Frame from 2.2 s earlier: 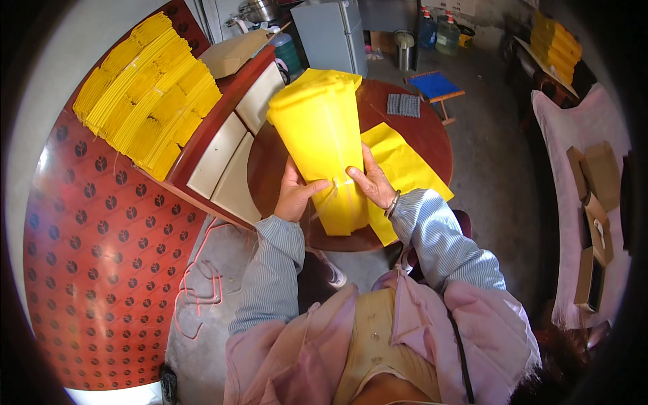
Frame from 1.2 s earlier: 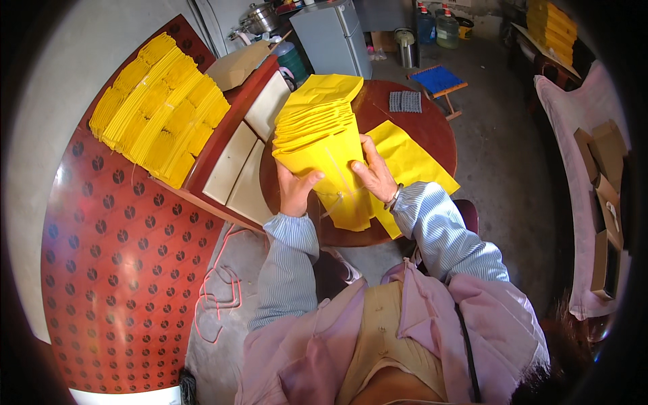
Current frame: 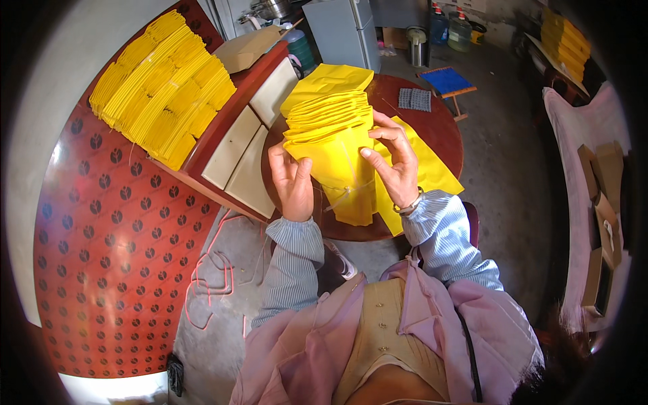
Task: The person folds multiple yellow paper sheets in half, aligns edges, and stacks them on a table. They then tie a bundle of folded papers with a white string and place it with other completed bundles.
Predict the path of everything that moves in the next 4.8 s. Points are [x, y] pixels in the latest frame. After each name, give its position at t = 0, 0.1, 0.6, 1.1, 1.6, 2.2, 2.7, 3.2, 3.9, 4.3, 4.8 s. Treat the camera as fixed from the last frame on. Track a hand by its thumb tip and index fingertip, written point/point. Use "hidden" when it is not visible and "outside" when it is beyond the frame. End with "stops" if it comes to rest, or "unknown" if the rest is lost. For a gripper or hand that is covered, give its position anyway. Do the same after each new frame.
tied bundle of folded yellow paper: [335, 159] [335, 159] [336, 157] [339, 158] [347, 155] [315, 169] [325, 182] stops
left hand: [307, 158]/[291, 139] [308, 158]/[291, 140] [310, 158]/[286, 136] [338, 178]/[305, 136] [350, 199]/[331, 171] [326, 186]/[311, 171] [313, 198]/[305, 187] [321, 181]/[318, 158] [265, 148]/[265, 149] [239, 179]/[244, 178] [286, 225]/[283, 216]
right hand: [362, 152]/[369, 138] [361, 153]/[368, 140] [363, 146]/[367, 142] [359, 184]/[375, 113] [354, 194]/[357, 159] [327, 178]/[329, 157] [340, 180]/[345, 163] [346, 270]/[331, 243] [404, 197]/[401, 177] [406, 202]/[405, 187] [423, 353]/[432, 329]

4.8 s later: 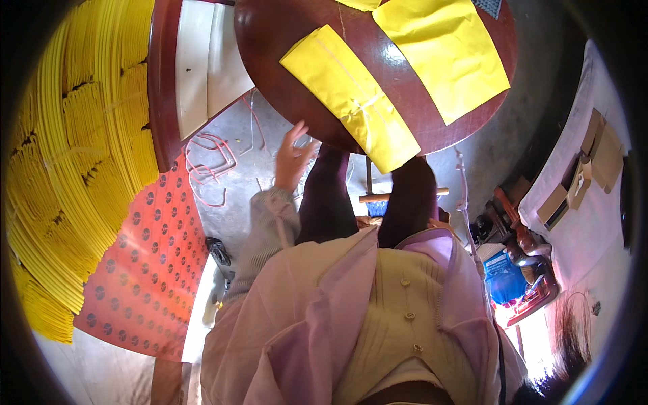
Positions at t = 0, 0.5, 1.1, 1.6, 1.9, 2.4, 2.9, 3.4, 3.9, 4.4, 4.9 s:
tied bundle of folded yellow paper: [354, 99] [354, 99] [354, 99] [354, 99] [354, 99] [345, 99] [353, 123] [438, 142] hidden hidden hidden
left hand: [314, 148]/[298, 126] [232, 196]/[229, 188] [350, 73]/[366, 51] [345, 72]/[362, 51] [324, 65]/[327, 36] [340, 104]/[327, 91] [349, 126]/[348, 114] [442, 167]/[423, 112] unknown
right hand: [431, 240]/[438, 222] [395, 209]/[408, 187] [364, 127]/[397, 112] [360, 127]/[393, 112] [368, 125]/[400, 110] [363, 98]/[371, 87] [372, 125]/[365, 117] [461, 158]/[452, 128] unknown

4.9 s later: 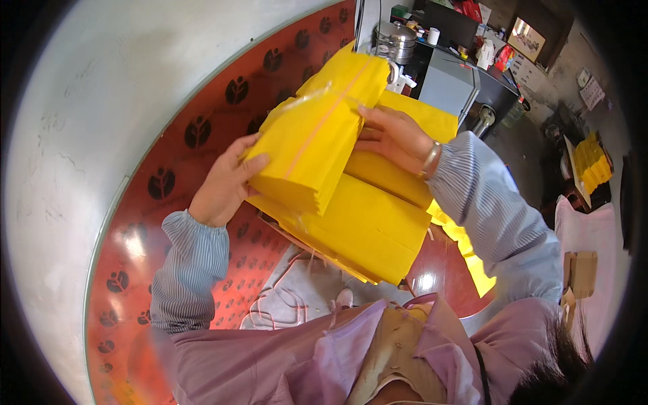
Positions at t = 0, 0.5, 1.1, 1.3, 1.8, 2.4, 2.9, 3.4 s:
tied bundle of folded yellow paper: [316, 127] [317, 127] [334, 123] stops
left hand: [262, 153]/[267, 141] [331, 222]/[333, 154] [221, 252]/[226, 248] [305, 302]/[307, 299] [355, 319]/[361, 300] [354, 299]/[362, 279] [363, 300]/[372, 284] [371, 297]/[377, 282]
right hand: [360, 108]/[351, 109] [345, 73]/[332, 55] [507, 229]/[499, 220] [440, 331]/[437, 330] [396, 378]/[393, 375] [394, 380]/[391, 377] [399, 375]/[397, 371] [399, 367]/[400, 363]

